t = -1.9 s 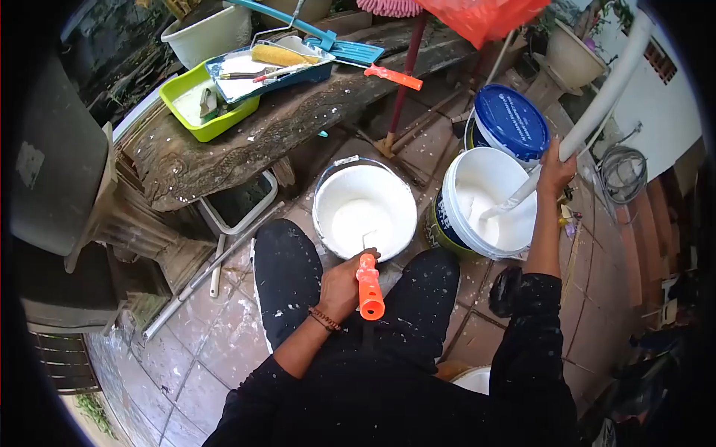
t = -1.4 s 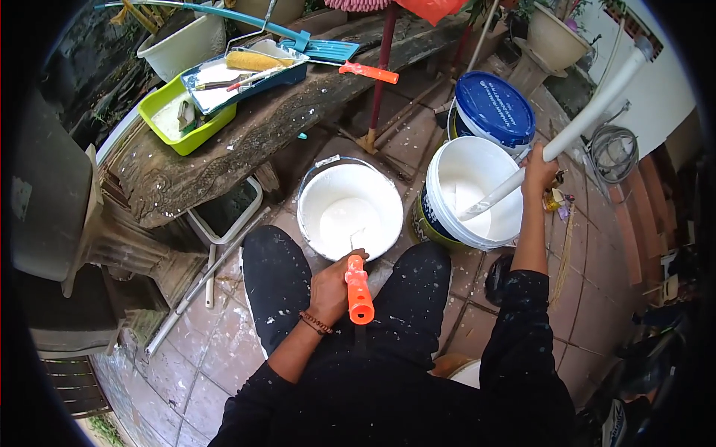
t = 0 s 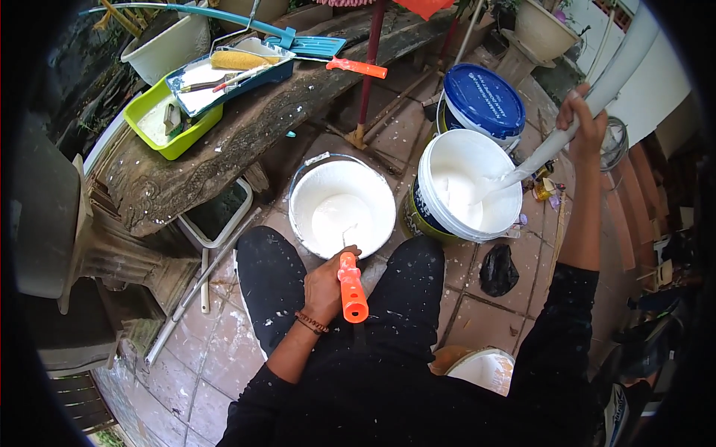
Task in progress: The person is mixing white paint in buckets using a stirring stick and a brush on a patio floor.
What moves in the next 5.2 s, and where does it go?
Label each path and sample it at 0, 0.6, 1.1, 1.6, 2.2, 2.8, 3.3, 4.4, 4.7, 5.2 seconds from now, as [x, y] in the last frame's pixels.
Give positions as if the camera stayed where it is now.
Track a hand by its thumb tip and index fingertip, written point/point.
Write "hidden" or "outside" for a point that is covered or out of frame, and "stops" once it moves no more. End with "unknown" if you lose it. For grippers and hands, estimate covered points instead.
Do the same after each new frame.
orange-handled paint roller coated in white paint: [348, 266] [350, 267] [351, 265] [353, 266] [363, 257] [376, 259] [378, 259] [376, 258] [386, 262] [371, 267]
long white stirring pole: [568, 131] [567, 143] [567, 158] [544, 170] stops
left hand: [356, 271]/[356, 252] [357, 272]/[357, 253] [357, 271]/[357, 252] [360, 269]/[359, 253] [363, 261]/[364, 247] [372, 252]/[373, 240] [376, 256]/[375, 252] [372, 251]/[375, 242] [376, 258]/[378, 256] [364, 257]/[369, 246]
right hand: [574, 94]/[573, 95] [544, 145]/[541, 150] [541, 159]/[548, 169] [544, 181]/[555, 188] [425, 283]/[448, 233] [383, 298]/[399, 312] [406, 251]/[412, 290] [392, 275]/[395, 302] [433, 253]/[423, 288] [379, 310]/[397, 312]

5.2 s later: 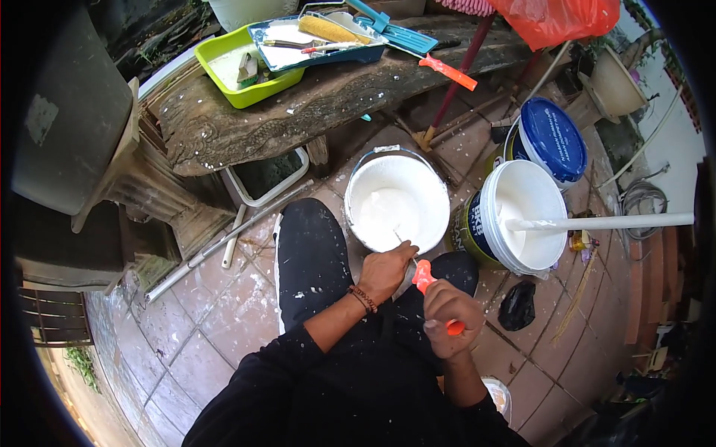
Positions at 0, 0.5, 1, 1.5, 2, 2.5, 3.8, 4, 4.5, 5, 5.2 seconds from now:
orange-handled paint roller coated in white paint: [420, 269] [411, 272] [407, 299] [406, 286] [430, 269] [418, 276] [425, 220] [418, 215] [439, 248] [422, 259] [425, 251]
left hand: [409, 258]/[415, 248] [411, 263]/[417, 250] [409, 291]/[412, 281] [399, 272]/[405, 262] [416, 259]/[423, 250] [406, 269]/[410, 264] [413, 225]/[409, 225] [408, 216]/[406, 217] [428, 245]/[427, 246] [409, 253]/[411, 252] [414, 244]/[417, 239]
right hand: [429, 314]/[442, 321] [388, 337]/[417, 338] [374, 376]/[409, 377] [393, 357]/[420, 355] [431, 330]/[444, 333] [427, 328]/[442, 333] [460, 176]/[453, 212] [444, 184]/[441, 217] [480, 238]/[469, 268] [452, 277]/[448, 299] [451, 271]/[447, 292]

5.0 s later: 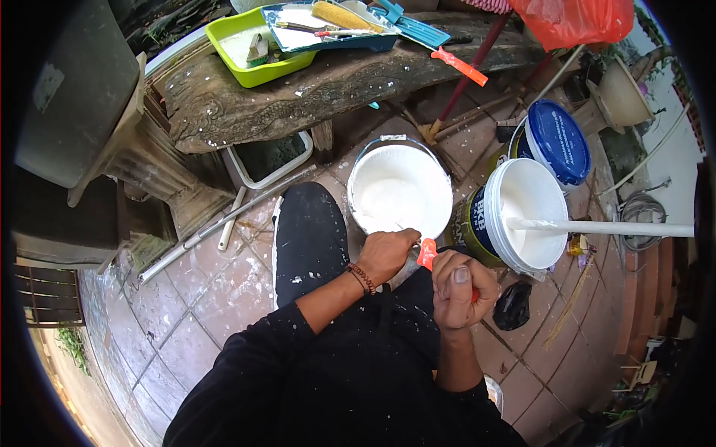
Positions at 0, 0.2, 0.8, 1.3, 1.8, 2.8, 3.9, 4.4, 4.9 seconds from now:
orange-handled paint roller coated in white paint: [424, 248] [428, 241] [428, 224] [428, 207] [426, 211] [425, 210] [415, 281] [408, 270] [436, 265]
left hand: [410, 243]/[412, 242] [416, 234]/[418, 230] [413, 226]/[411, 225] [418, 203]/[419, 203] [411, 213]/[408, 214] [410, 209]/[409, 210] [406, 271]/[410, 261] [402, 258]/[406, 247] [423, 258]/[418, 256]
right hand: [458, 266]/[451, 289] [456, 260]/[450, 282] [464, 186]/[461, 214] [440, 179]/[449, 203] [458, 163]/[458, 191] [455, 167]/[455, 196] [412, 329]/[431, 337] [395, 327]/[410, 331] [460, 290]/[467, 301]

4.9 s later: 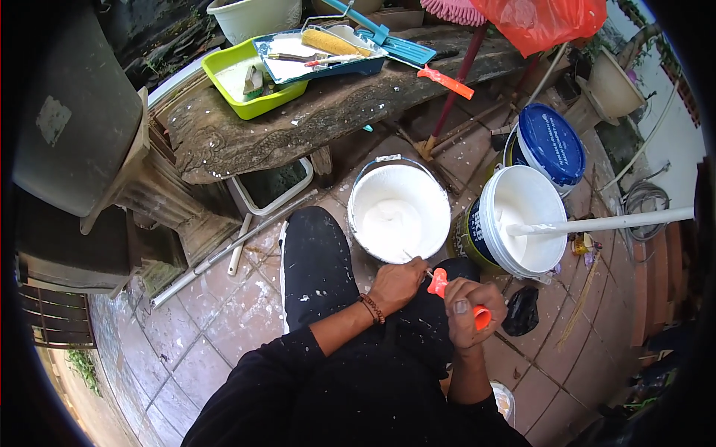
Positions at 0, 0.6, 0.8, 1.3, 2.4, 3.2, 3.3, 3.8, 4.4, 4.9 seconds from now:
orange-handled paint roller coated in white paint: [434, 277] [419, 287] [412, 284] [419, 271] [414, 285] [413, 268] [417, 268] [417, 263] [428, 240] [407, 251]
left hand: [424, 272]/[419, 270] [412, 281]/[414, 271] [405, 275]/[409, 265] [412, 265]/[412, 256] [410, 272]/[409, 261] [402, 254]/[403, 249] [402, 256]/[405, 250] [404, 254]/[404, 246] [382, 241]/[397, 221] [380, 245]/[387, 244]
right hand: [455, 300]/[463, 309] [414, 334]/[429, 337] [400, 333]/[415, 336] [415, 310]/[428, 318] [417, 336]/[420, 325] [434, 311]/[428, 290] [439, 312]/[435, 291] [436, 303]/[438, 282] [444, 268]/[447, 267] [413, 304]/[433, 291]

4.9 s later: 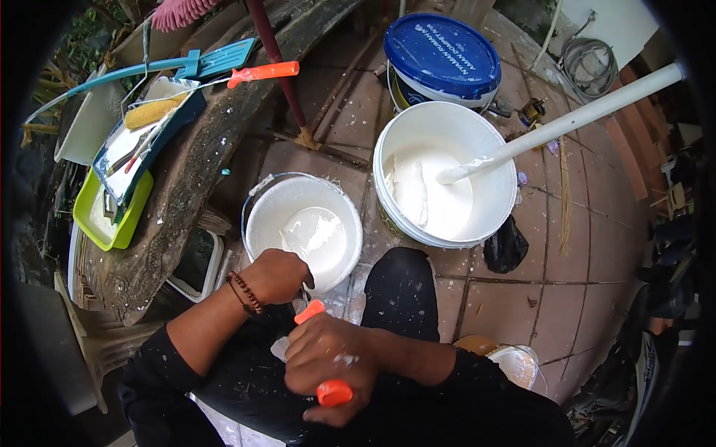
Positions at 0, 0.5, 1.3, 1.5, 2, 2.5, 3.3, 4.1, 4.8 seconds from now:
orange-handled paint roller coated in white paint: [310, 307] [335, 316] [334, 299] [332, 303] [335, 296] [309, 254] [288, 210] [261, 185] [321, 202]
left hand: [297, 293]/[305, 285] [332, 290]/[330, 289] [321, 275]/[321, 273] [328, 281]/[337, 277] [316, 272]/[321, 272] [319, 249]/[322, 249] [311, 222]/[310, 216] [296, 211]/[303, 207] [292, 238]/[297, 239]
right hand: [309, 405]/[327, 380] [320, 423]/[325, 401] [327, 396]/[338, 381] [307, 395]/[324, 380] [342, 376]/[353, 359] [288, 276]/[311, 283] [214, 161]/[250, 196] [173, 130]/[197, 149] [183, 238]/[216, 245]

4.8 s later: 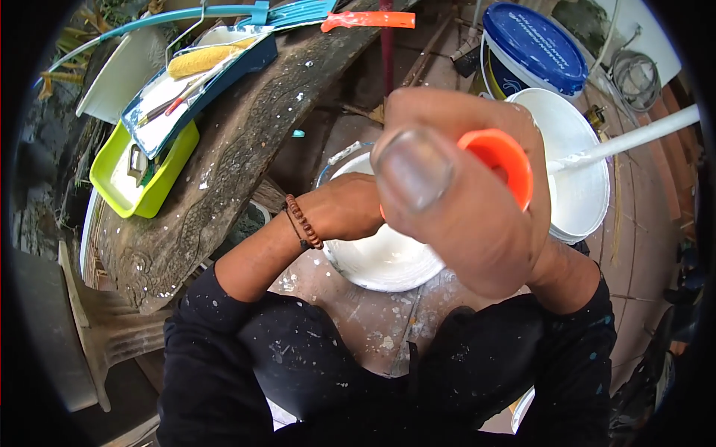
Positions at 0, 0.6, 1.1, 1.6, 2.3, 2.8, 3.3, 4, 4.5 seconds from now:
orange-handled paint roller coated in white paint: [481, 168] [452, 166] [438, 184] [391, 246] [429, 144] [396, 221] [426, 172] [397, 217] [397, 172]
left hand: [388, 219]/[391, 221] [402, 226]/[405, 229] [393, 229]/[398, 234] unknown
right hand: [370, 158]/[412, 193] [325, 155]/[345, 197] [294, 214]/[326, 193] [311, 133]/[336, 169] [287, 177]/[312, 185] [350, 106]/[365, 190] [285, 230]/[335, 217] [345, 126]/[358, 169] [252, 261]/[278, 209]

